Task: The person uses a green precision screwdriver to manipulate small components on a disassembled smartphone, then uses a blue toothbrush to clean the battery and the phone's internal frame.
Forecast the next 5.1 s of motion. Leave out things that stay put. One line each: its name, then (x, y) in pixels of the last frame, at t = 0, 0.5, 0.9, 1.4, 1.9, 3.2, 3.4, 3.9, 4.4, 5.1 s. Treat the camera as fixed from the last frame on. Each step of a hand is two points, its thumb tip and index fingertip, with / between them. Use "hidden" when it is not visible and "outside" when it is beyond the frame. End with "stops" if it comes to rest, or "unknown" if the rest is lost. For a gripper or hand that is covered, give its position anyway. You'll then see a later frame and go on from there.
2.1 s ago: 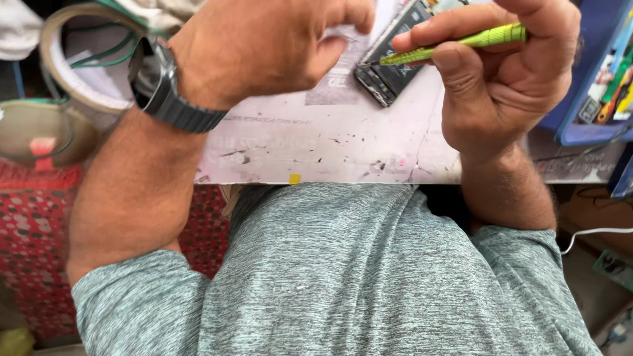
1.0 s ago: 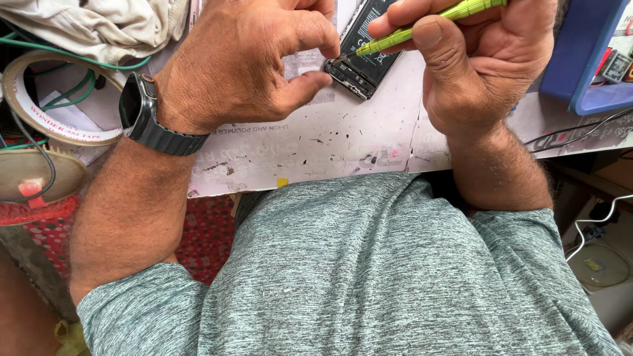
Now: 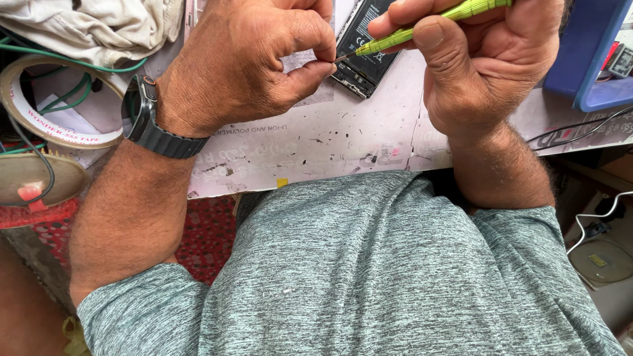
green precision screwdriver: (430, 27) (432, 27) (429, 28) (427, 58) (384, 66) (375, 65) (377, 64) (376, 65) (368, 69) (363, 61)
left hand: (324, 73)/(314, 62) (327, 67)/(315, 60) (328, 67)/(321, 51) (323, 62)/(305, 47) (321, 79)/(307, 49) stops
right hand: (431, 26)/outside (431, 31)/outside (432, 29)/outside (420, 66)/(468, 11) (373, 74)/(397, 21) (367, 72)/(389, 19) (369, 72)/(390, 20) (368, 72)/(389, 20) (355, 85)/(381, 37) (348, 77)/(349, 46)

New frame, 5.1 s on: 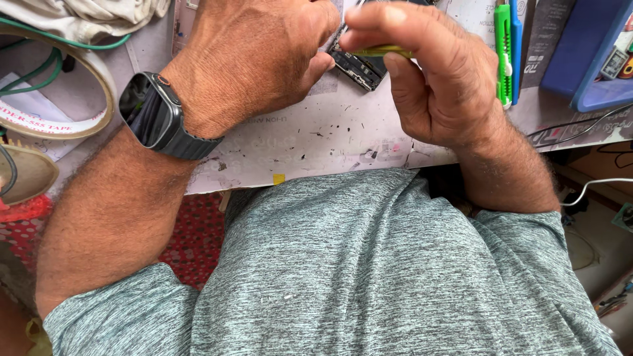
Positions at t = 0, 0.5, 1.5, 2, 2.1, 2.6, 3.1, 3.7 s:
left hand: (332, 62)/(319, 35) (330, 62)/(315, 33) (329, 56)/(335, 40) (337, 63)/(349, 39) (338, 62)/(348, 39) (334, 59)/(340, 39) (337, 62)/(338, 38) (335, 59)/(347, 27)
right hand: (366, 68)/(377, 33) (371, 77)/(393, 22) (378, 62)/(397, 12) (382, 64)/(393, 23) (377, 66)/(394, 27) (374, 64)/(393, 25) (370, 64)/(387, 27) (370, 74)/(371, 50)

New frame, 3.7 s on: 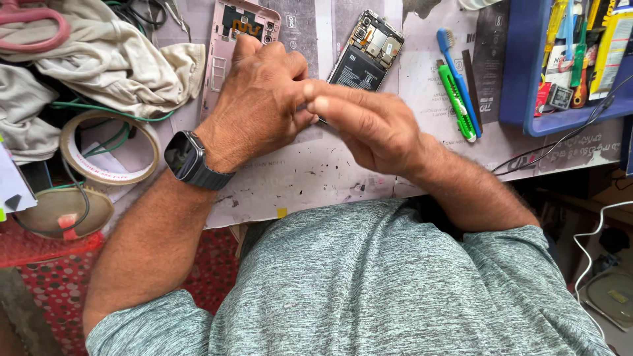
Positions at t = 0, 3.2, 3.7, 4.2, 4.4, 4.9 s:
green precision screwdriver: hidden (289, 95) (400, 74) (393, 75) (397, 78) (391, 93)
right hand: (332, 115)/(326, 98) (280, 100)/(281, 65) (414, 77)/(445, 30) (400, 74)/(431, 31) (406, 81)/(438, 36) (395, 104)/(430, 57)

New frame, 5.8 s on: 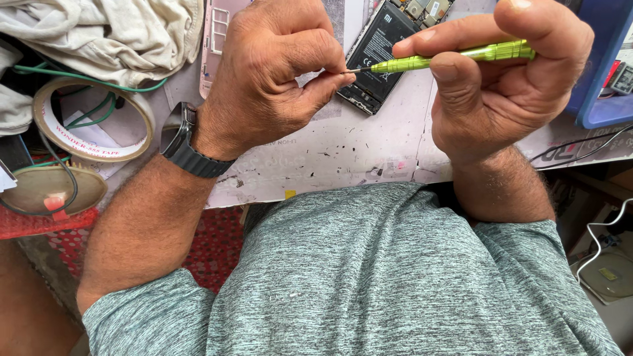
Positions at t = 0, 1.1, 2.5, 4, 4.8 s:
green precision screwdriver: (447, 59) (442, 61) (441, 60) (437, 59) (427, 55)
right hand: (443, 72)/(508, 9) (437, 70)/(498, 11) (432, 69)/(492, 11) (420, 69)/(487, 7) (409, 61)/(465, 5)

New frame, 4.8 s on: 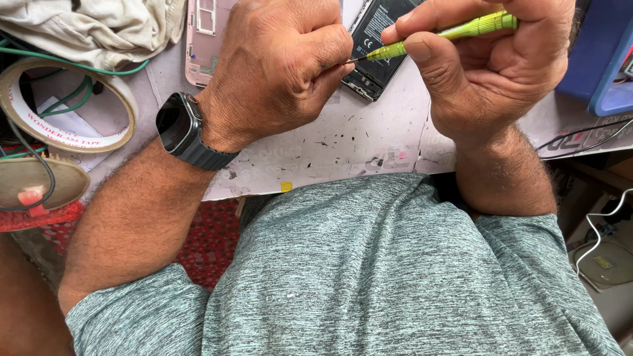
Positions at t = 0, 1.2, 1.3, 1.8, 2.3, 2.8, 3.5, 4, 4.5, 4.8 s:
green precision screwdriver: (438, 38) (429, 36) (428, 34) (425, 33) (425, 33) (425, 29) (421, 30) (420, 31) (424, 33) (438, 47)
left hand: (345, 70)/(322, 68) (343, 66)/(321, 67) (343, 67)/(319, 66) (342, 67)/(324, 64) (340, 71)/(321, 68) (340, 65)/(323, 60) (337, 64)/(323, 59) (334, 64)/(326, 58) (338, 64)/(326, 61) (339, 56)/(330, 58)
right hand: (417, 45)/outside (412, 39)/outside (410, 39)/outside (405, 34)/outside (405, 37)/outside (405, 31)/outside (401, 38)/outside (403, 37)/outside (414, 35)/outside (418, 58)/outside

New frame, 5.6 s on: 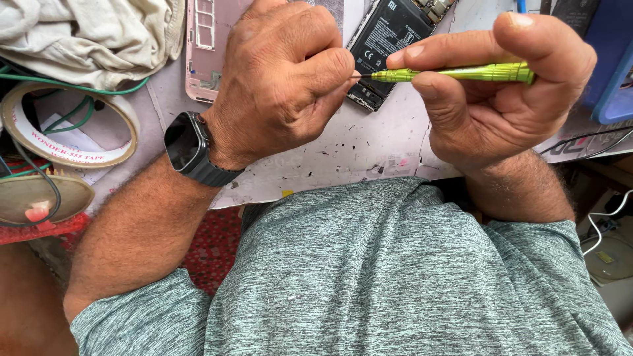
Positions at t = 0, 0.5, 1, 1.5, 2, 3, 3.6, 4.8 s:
green precision screwdriver: (447, 74) (480, 72) (483, 65) (475, 65) (467, 75) (491, 95) (463, 103) (480, 95)
left hand: (345, 79)/(332, 79) (362, 85)/(343, 84) (367, 95)/(350, 88) (367, 100)/(353, 91) (371, 102)/(350, 94) (368, 117)/(349, 87) (329, 71)/(336, 72) (330, 71)/(325, 75)
right hand: (424, 86)/(508, 21) (465, 89)/(571, 9) (464, 83)/outside (460, 85)/outside (453, 90)/(534, 17) (474, 113)/(572, 39) (440, 118)/(514, 90) (456, 107)/(534, 75)

